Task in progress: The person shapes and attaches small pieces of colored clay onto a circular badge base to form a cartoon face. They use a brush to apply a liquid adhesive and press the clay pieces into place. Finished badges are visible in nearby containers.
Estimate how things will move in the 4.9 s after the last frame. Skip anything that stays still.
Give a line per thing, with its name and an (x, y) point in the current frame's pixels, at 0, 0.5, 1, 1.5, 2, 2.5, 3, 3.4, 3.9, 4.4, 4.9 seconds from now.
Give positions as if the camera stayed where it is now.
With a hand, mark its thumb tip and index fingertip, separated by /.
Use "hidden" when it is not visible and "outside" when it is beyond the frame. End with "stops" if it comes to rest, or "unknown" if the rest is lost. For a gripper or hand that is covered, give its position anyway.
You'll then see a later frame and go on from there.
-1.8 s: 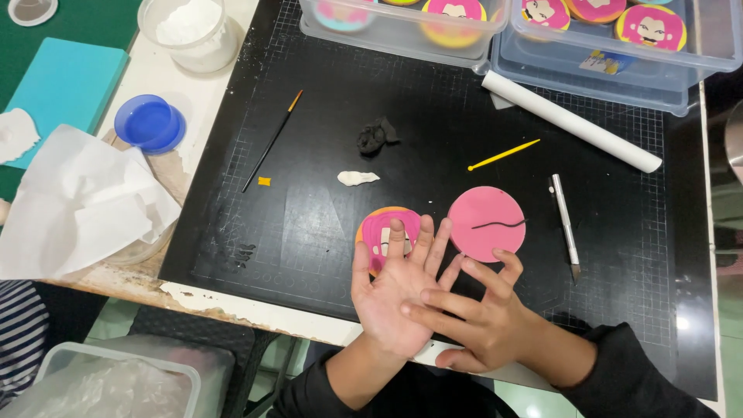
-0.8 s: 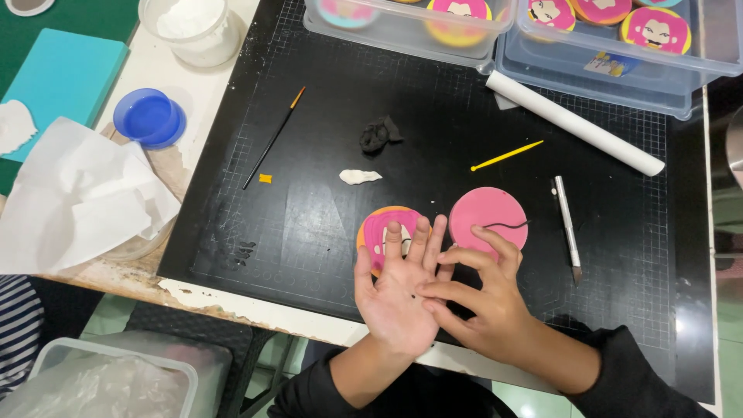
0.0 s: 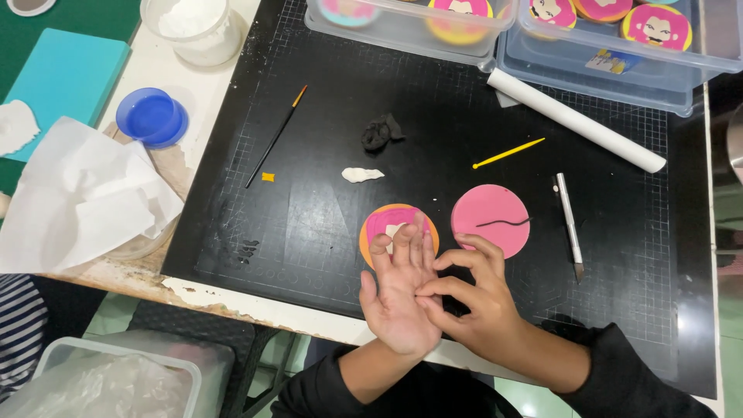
orange badge with pink-haired cartoon face: (398, 239) (400, 242) (410, 249) stops
tiny black clay bit: (416, 296) (425, 248) (408, 252) (403, 257) (402, 257) hidden hidden hidden hidden hidden hidden
left hand: (365, 273)/(388, 244) (390, 269)/(368, 215) (424, 293)/(388, 231) stops
right hand: (422, 292)/(423, 293) (444, 253)/(428, 249) (431, 273)/(411, 254) (430, 279)/(409, 260) (424, 279)/(408, 258) (423, 281)/(404, 262) (427, 277)/(411, 257) stops

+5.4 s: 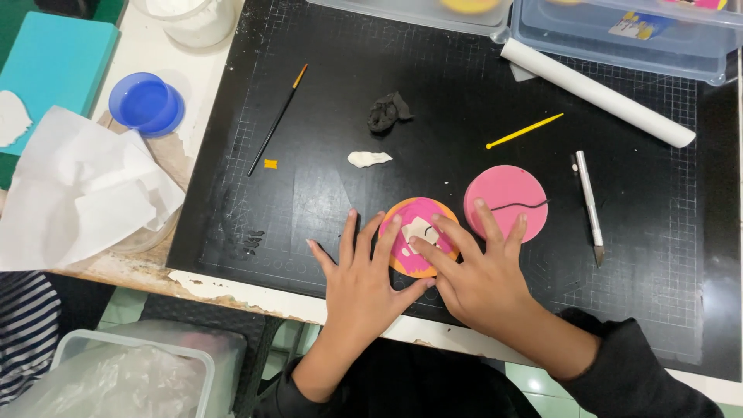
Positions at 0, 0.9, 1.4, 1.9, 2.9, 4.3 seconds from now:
lump of black clay: (388, 113) (388, 113) (388, 113) (388, 113) (388, 113) (418, 120)
left hand: (433, 280)/(397, 219) (432, 280)/(398, 217) (433, 280)/(397, 219) (433, 279)/(397, 219) (433, 279)/(397, 220) (425, 131)/(429, 107)
right hand: (438, 266)/(417, 241) (439, 267)/(417, 242) (437, 268)/(412, 241) (436, 268)/(414, 241) (437, 267)/(416, 244) (450, 121)/(440, 108)

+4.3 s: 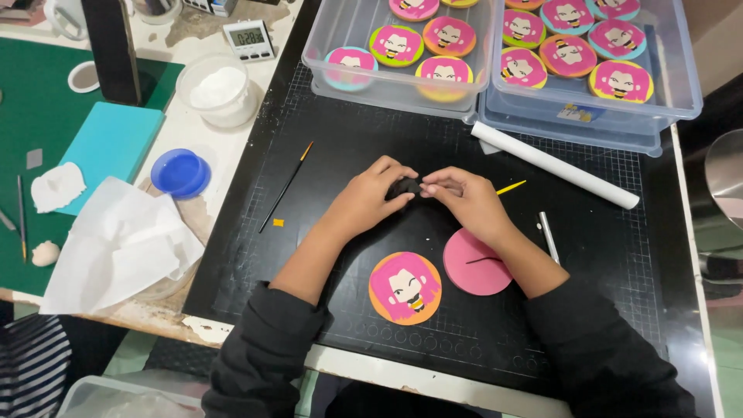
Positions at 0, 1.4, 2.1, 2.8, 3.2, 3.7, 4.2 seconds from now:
lump of black clay: (404, 188) (416, 193) (389, 184) stops
tiny black clay bit: hidden (426, 190) (417, 208) (414, 362) (413, 336) hidden hidden
left hand: (408, 198)/(412, 178) (420, 190)/(420, 183) (388, 157)/(378, 151) (348, 307)/(391, 308) (365, 279)/(396, 277) (355, 283)/(385, 278) (355, 284)/(386, 278)
right hand: (430, 189)/(422, 179) (428, 192)/(427, 189) (420, 209)/(419, 206) (412, 371)/(421, 353) (434, 342)/(409, 321) (449, 366)/(414, 342) (451, 358)/(413, 335)

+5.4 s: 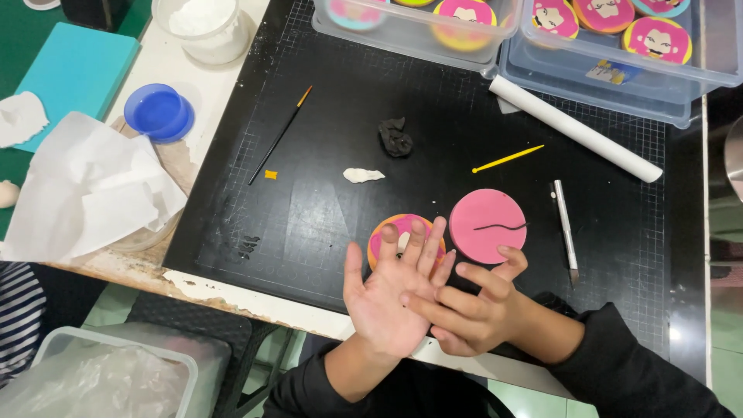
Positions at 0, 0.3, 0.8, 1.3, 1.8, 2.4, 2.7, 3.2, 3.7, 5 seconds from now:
tiny black clay bit: (404, 305) (405, 300) (412, 302) (440, 294) (415, 283) hidden hidden hidden hidden hidden
left hand: (354, 242)/(387, 238) (367, 239)/(397, 234) (385, 240)/(413, 235) (437, 296)/(436, 292) (414, 287)/(415, 289) (333, 234)/(352, 255) (335, 233)/(341, 227) (373, 245)/(376, 243) (397, 251)/(422, 244) (344, 244)/(380, 213)
right hand: (446, 332)/(408, 303) (418, 297)/(410, 291) (417, 299)/(420, 300) (443, 287)/(450, 288) (421, 279)/(425, 283) (420, 135)/(414, 135) (402, 156)/(401, 148) (407, 159)/(406, 149) (409, 255)/(403, 248) (423, 348)/(396, 314)

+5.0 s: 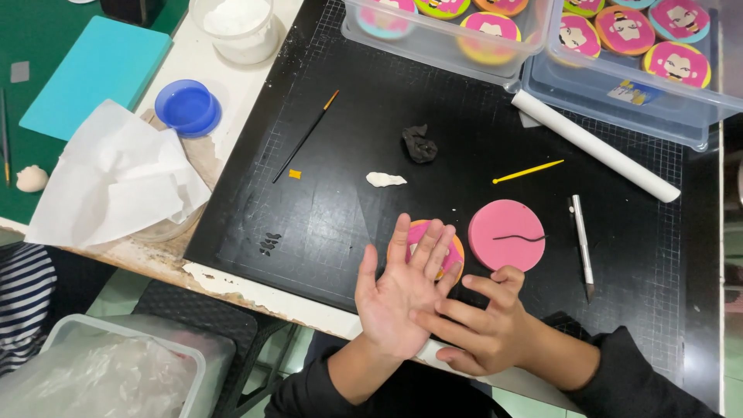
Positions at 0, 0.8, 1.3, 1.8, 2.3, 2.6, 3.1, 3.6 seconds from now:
tiny black clay bit: hidden (420, 301) (420, 300) (420, 299) (420, 299) (420, 295) (422, 296) (428, 278)
left hand: (369, 246)/(407, 217) (377, 243)/(413, 217) (381, 244)/(419, 218) (377, 244)/(415, 217) (376, 245)/(412, 219) (373, 245)/(408, 219) (377, 265)/(401, 233) (376, 274)/(390, 239)
right hand: (447, 353)/(419, 317) (466, 335)/(439, 300) (454, 342)/(424, 303) (455, 346)/(424, 301) (458, 341)/(428, 299) (461, 313)/(432, 291) (426, 297)/(427, 292) (429, 279)/(433, 276)

